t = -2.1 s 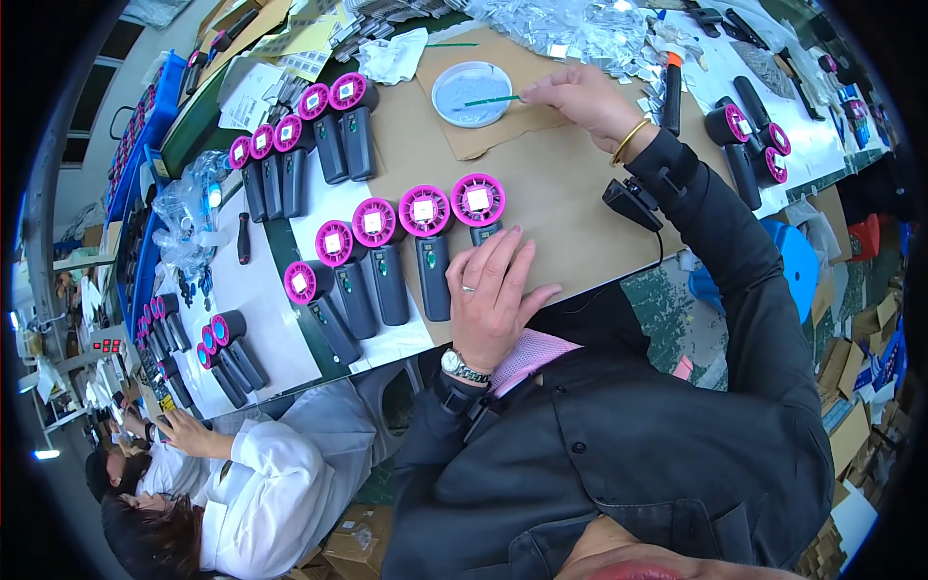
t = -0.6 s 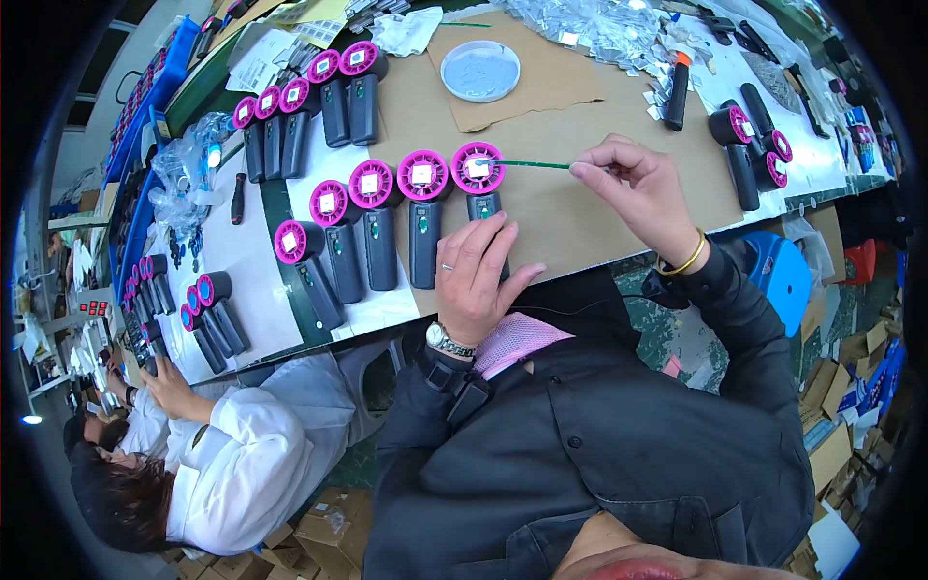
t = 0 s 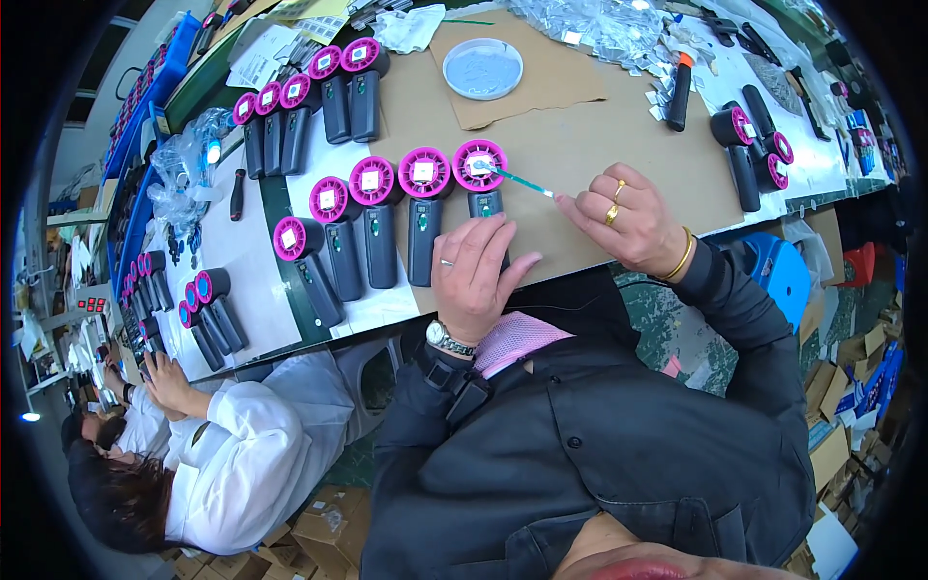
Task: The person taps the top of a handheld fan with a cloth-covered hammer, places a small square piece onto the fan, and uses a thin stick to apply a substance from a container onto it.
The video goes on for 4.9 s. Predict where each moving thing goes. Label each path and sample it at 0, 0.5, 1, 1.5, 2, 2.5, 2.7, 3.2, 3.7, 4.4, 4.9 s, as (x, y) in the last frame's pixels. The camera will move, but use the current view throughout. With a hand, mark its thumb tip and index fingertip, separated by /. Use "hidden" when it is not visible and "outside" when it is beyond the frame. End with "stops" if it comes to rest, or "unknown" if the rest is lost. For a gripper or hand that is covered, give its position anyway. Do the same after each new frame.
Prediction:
thin green applicator stick: (519, 180) (525, 187) (535, 158) (555, 122) (524, 74) (503, 73) (497, 74) (497, 35) (515, 36) (466, 168) (452, 198)
left hand: (530, 258)/(510, 224) (526, 259)/(508, 226) (529, 276)/(507, 248) (512, 269)/(495, 244) (462, 257)/(436, 232) (460, 251)/(437, 225) (459, 252)/(439, 227) (461, 258)/(441, 233) unknown
right hand: (591, 224)/(563, 197) (582, 214)/(574, 195) (594, 172)/(577, 166) (609, 148)/(594, 138) (556, 72)/(556, 73) (534, 69)/(535, 74) (530, 71)/(537, 80) (544, 47)/(557, 59) (567, 42)/(568, 51) (514, 165)/(509, 162) (516, 217)/(496, 211)

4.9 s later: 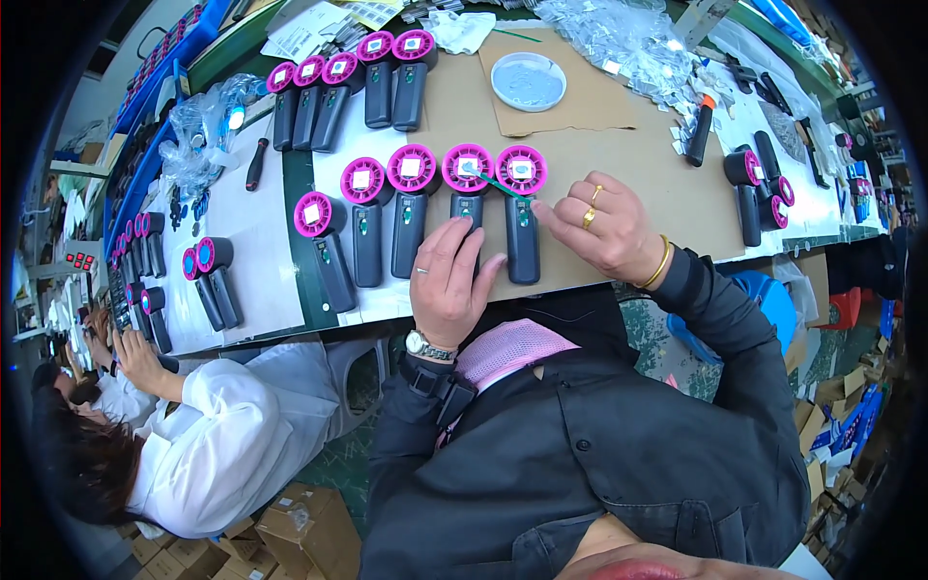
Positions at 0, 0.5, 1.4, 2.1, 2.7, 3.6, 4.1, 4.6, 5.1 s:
thin green applicator stick: (502, 187) (508, 184) (518, 147) (550, 80) (536, 99) (570, 75) (501, 100) (451, 178) (445, 193)
black handheld fan with pink head: (410, 209) (410, 209) (410, 209) (411, 201) (412, 227) (426, 212) (425, 217) stops
left hand: (495, 258)/(479, 231) (495, 257)/(479, 230) (497, 252)/(483, 225) (428, 232)/(408, 215) (423, 272)/(402, 256) (444, 249)/(427, 230) (441, 254)/(424, 235) stops
right hand: (558, 215)/(544, 206) (557, 219)/(549, 198) (573, 156)/(563, 164) (582, 83)/(581, 88) (573, 97)/(585, 104) (608, 87)/(622, 95) (565, 110)/(573, 121) (497, 182)/(491, 171) (517, 226)/(488, 208)

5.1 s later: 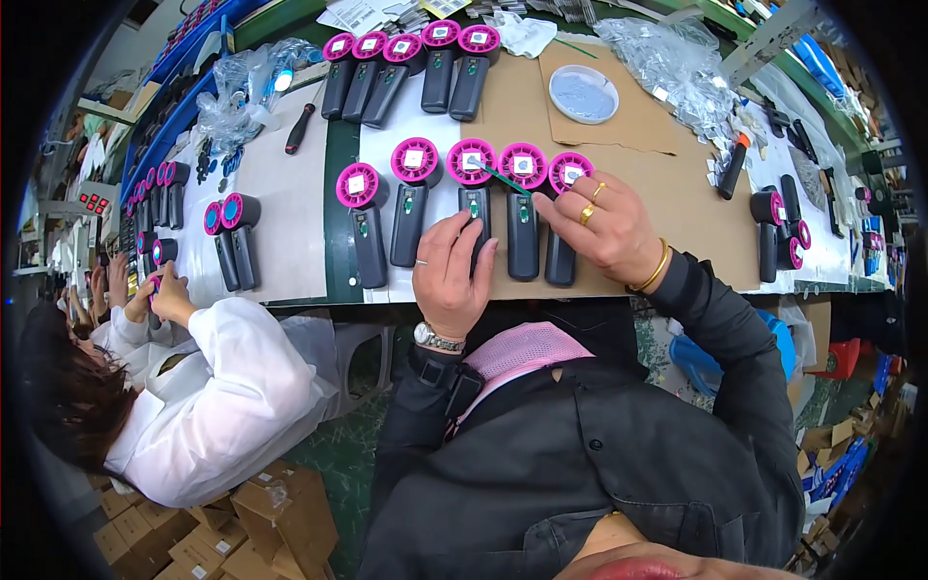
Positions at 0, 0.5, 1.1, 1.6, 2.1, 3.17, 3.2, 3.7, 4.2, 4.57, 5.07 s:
thin green applicator stick: (505, 178) (508, 178) (520, 153) (521, 152) (580, 94) (603, 91) (603, 90) (622, 95) (624, 60) (525, 122) (444, 185)
black handheld fan with pink head: (410, 200) (410, 200) (410, 200) (410, 200) (410, 200) (412, 189) (411, 189) (424, 197) (424, 201) (428, 203) (432, 206)
left hand: (489, 242)/(476, 222) (489, 242)/(478, 223) (492, 238)/(481, 219) (494, 234)/(484, 216) (498, 232)/(489, 212) (442, 210)/(426, 189) (442, 211)/(426, 190) (446, 221)/(428, 195) (443, 226)/(426, 205) (443, 232)/(421, 212) (448, 234)/(424, 214)
right hand: (567, 221)/(546, 199) (564, 221)/(547, 198) (568, 168)/(559, 159) (571, 160)/(561, 154) (628, 120)/(613, 122) (630, 99)/(639, 112) (630, 99)/(641, 112) (652, 107)/(664, 118) (665, 84)/(667, 92) (586, 140)/(577, 133) (499, 218)/(476, 199)

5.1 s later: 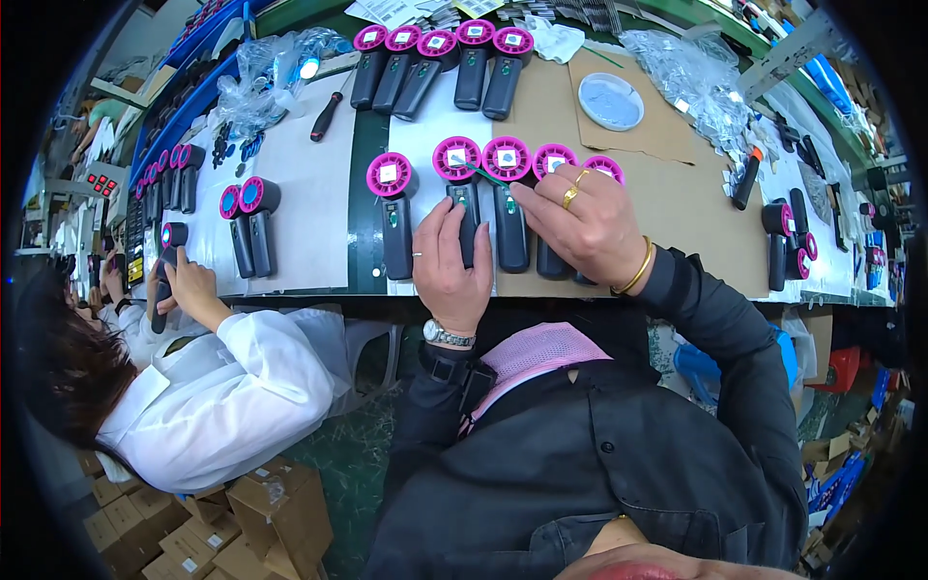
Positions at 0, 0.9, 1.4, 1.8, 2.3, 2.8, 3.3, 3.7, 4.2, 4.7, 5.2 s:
thin green applicator stick: (486, 175) (486, 182) (488, 170) (491, 157) (608, 95) (625, 96) (610, 99) (632, 76) (628, 68) (460, 131) (433, 178)
right hand: (537, 212)/(519, 191) (538, 238)/(513, 208) (532, 204)/(524, 185) (538, 171)/(535, 160) (651, 111)/(645, 115) (662, 106)/(662, 110) (651, 106)/(651, 112) (679, 103)/(690, 117) (681, 92)/(683, 103) (518, 133)/(508, 133) (449, 205)/(437, 192)

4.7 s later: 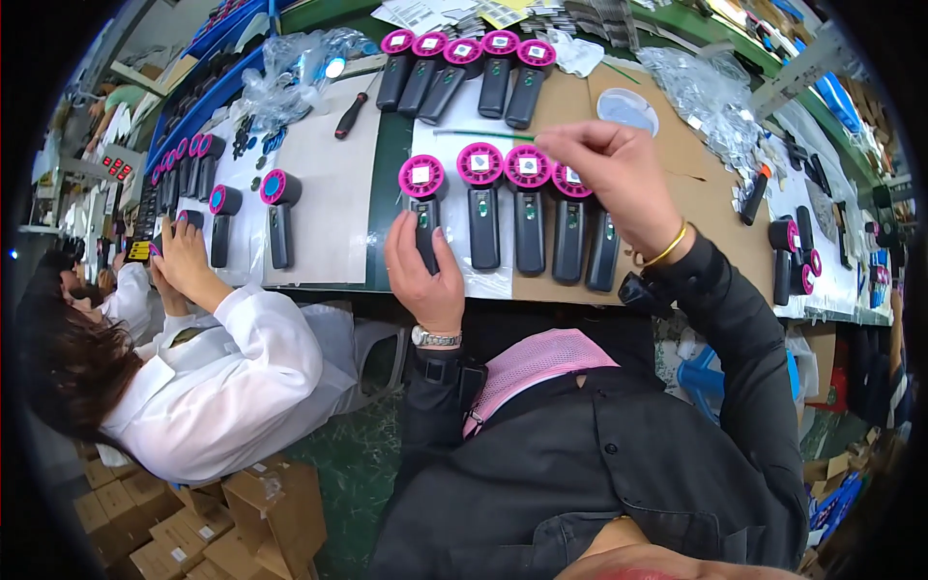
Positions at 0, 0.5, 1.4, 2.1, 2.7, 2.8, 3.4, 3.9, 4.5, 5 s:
thin green applicator stick: (487, 135) (460, 179) (456, 190) (559, 127) (658, 135) (655, 132) (674, 134) stops
crumpled white tissue: (576, 55) (576, 55) (576, 55) (576, 55) (576, 55) (576, 55) (576, 55) (576, 55) (595, 33) (721, 87)
left hand: (434, 232)/(412, 214) (434, 235)/(411, 218) (434, 233)/(415, 217) (444, 221)/(428, 203) (445, 216)/(430, 198) (442, 215)/(428, 197) (436, 221)/(421, 201) (541, 33)/(543, 19) (582, 30)/(576, 23) (713, 80)/(713, 61)
right hand: (548, 139)/(538, 139) (478, 203)/(468, 189) (499, 235)/(478, 215) (592, 142)/(589, 129) (709, 156)/(706, 136) (714, 149)/(706, 128) (678, 106)/(647, 115) (682, 118)/(670, 139) (701, 109)/(687, 125) (742, 99)/(726, 70)

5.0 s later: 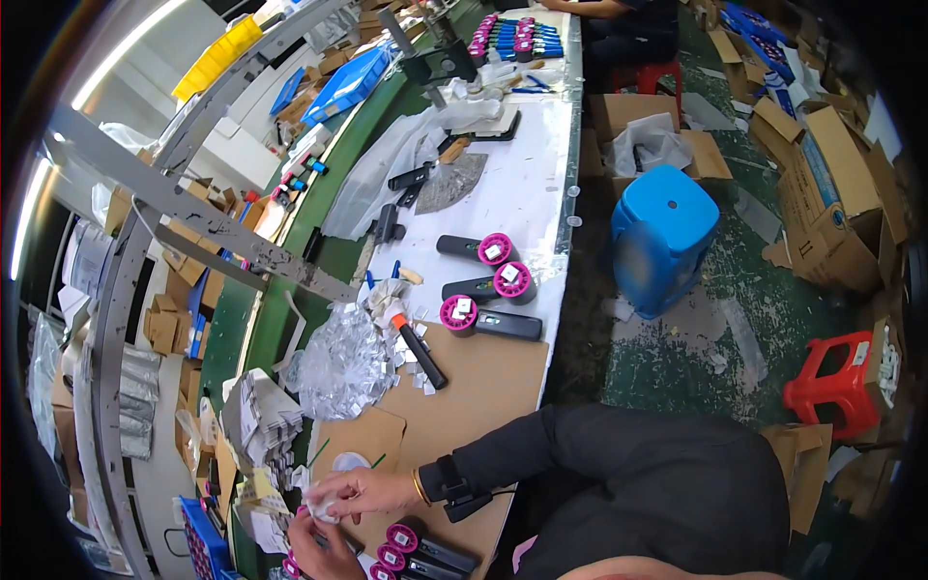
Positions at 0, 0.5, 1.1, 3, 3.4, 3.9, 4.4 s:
crumpled white tissue: (323, 507) (337, 515) (352, 515) (345, 524) (336, 505) (340, 511) (345, 521)
left hand: (319, 523)/(303, 512) (336, 509)/(319, 505) (338, 506)/(318, 481) (334, 524)/(322, 510) (334, 515)/(312, 501) (327, 522)/(322, 521) (337, 521)/(327, 520)
right hand: (327, 507)/(306, 497) (335, 506)/(329, 516) (340, 507)/(340, 511) (345, 512)/(346, 517) (340, 502)/(339, 503) (346, 505)/(343, 503) (345, 520)/(333, 518)

